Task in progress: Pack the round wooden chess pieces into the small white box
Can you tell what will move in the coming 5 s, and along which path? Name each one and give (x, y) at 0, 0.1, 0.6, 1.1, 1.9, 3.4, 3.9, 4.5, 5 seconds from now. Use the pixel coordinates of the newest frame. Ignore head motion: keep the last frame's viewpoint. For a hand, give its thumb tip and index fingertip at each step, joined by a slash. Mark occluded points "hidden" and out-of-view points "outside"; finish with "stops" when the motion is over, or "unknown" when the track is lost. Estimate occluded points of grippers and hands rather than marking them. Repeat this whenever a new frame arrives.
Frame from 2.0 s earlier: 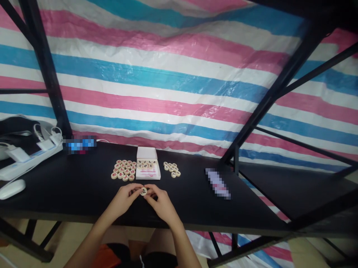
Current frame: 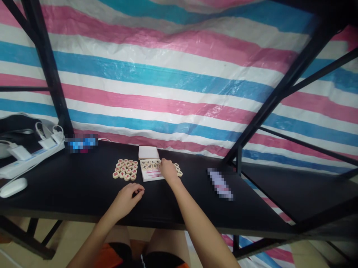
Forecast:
round wooden chess piece: hidden hidden hidden hidden (148, 192) (146, 190) (153, 179) (148, 173) (150, 183)
left hand: (142, 191)/(145, 193) (142, 191)/(145, 192) (142, 192)/(145, 193) (142, 191)/(145, 192) (144, 196)/(147, 194) (146, 195)/(149, 190) (154, 182)/(153, 180) (150, 175)/(148, 173) (150, 186)/(150, 184)
right hand: (162, 164)/(162, 164) (161, 166)/(161, 166) (173, 175)/(170, 171) (176, 183)/(173, 176) (145, 194)/(147, 192) (149, 195)/(146, 188) (133, 228)/(126, 226) (133, 243)/(121, 217) (150, 188)/(147, 184)

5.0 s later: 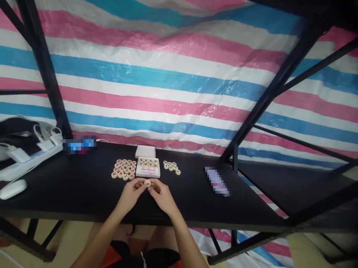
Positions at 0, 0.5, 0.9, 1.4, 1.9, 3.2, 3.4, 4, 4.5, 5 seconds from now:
round wooden chess piece: (148, 182) (148, 183) (149, 183) (147, 184) (155, 172) (157, 168) stops
round wooden chess piece: (178, 172) (178, 172) (178, 172) (178, 172) (178, 172) (177, 175) (173, 171) (148, 186) stops
left hand: (148, 185)/(148, 184) (146, 183)/(148, 182) (146, 183)/(146, 177) (148, 187)/(148, 181) (146, 186)/(148, 178) (149, 189)/(152, 189) (149, 188)/(152, 188) (148, 185)/(149, 182) stops
right hand: (148, 187)/(146, 183) (150, 187)/(147, 180) (151, 186)/(150, 181) (150, 189)/(147, 185) (157, 175)/(155, 174) (177, 178)/(176, 176) (171, 176)/(169, 174) (151, 187)/(149, 183) (153, 185)/(151, 186) (151, 186)/(148, 184)

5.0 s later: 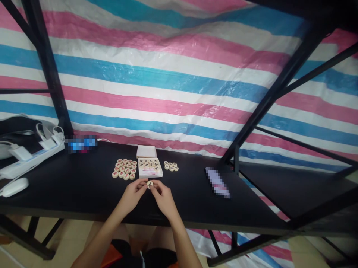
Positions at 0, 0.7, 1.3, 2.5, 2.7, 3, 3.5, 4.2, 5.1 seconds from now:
round wooden chess piece: (150, 184) (150, 181) (150, 184) (151, 170) hidden hidden hidden hidden hidden
round wooden chess piece: (172, 169) (172, 169) (172, 169) (172, 169) (172, 169) (172, 169) (172, 169) (171, 169) (150, 186)
right hand: (152, 185)/(148, 183) (152, 185)/(151, 182) (152, 187)/(150, 185) (152, 171)/(152, 171) (151, 172)/(151, 172) (149, 176)/(149, 174) (150, 176)/(149, 171) (171, 176)/(170, 169) (149, 190)/(147, 182)

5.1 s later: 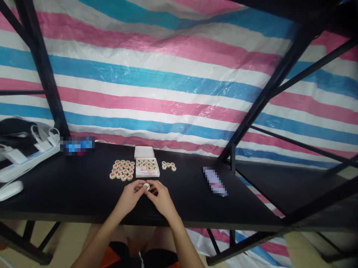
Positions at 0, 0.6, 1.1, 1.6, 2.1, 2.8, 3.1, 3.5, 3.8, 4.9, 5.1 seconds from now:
right hand: (146, 191)/(145, 183) (146, 190)/(145, 184) (148, 188)/(145, 186) (151, 184)/(148, 187) (149, 186)/(147, 189) (149, 188)/(147, 186) (150, 187)/(147, 185) (149, 189)/(147, 184) stops

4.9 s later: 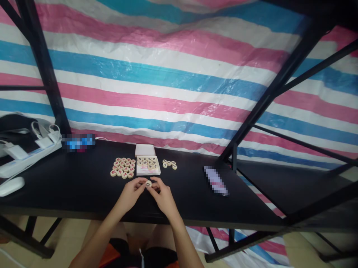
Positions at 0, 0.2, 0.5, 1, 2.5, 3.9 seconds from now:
round wooden chess piece: (148, 184) (148, 183) (149, 178) (144, 169) hidden hidden
round wooden chess piece: (175, 167) (175, 167) (175, 167) (175, 167) (147, 184) (147, 183)
left hand: (147, 185)/(149, 182) (147, 183)/(148, 182) (142, 182)/(142, 178) (142, 182)/(144, 180) (147, 183)/(151, 183) (145, 184)/(146, 183)
right hand: (149, 187)/(149, 181) (148, 189)/(148, 182) (150, 181)/(149, 177) (145, 168)/(144, 170) (145, 188)/(145, 183) (149, 184)/(147, 182)

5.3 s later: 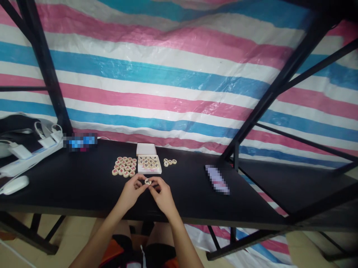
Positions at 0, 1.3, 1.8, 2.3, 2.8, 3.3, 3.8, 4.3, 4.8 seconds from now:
round wooden chess piece: (148, 182) hidden (141, 166) stops
round wooden chess piece: (170, 162) (170, 162) (170, 162) (171, 168) (147, 188) (148, 186) stops
left hand: (148, 185)/(146, 181) (141, 166)/(141, 168) (143, 186)/(147, 187) (144, 186)/(147, 186) (144, 186)/(146, 190) (146, 187)/(148, 186) (144, 187)/(147, 181) (144, 185)/(147, 181) (144, 185)/(148, 184)
right hand: (151, 186)/(148, 181) (152, 184)/(149, 183) (171, 169)/(168, 161) (170, 172)/(168, 171) (148, 192)/(145, 184) (149, 186)/(147, 185) stops

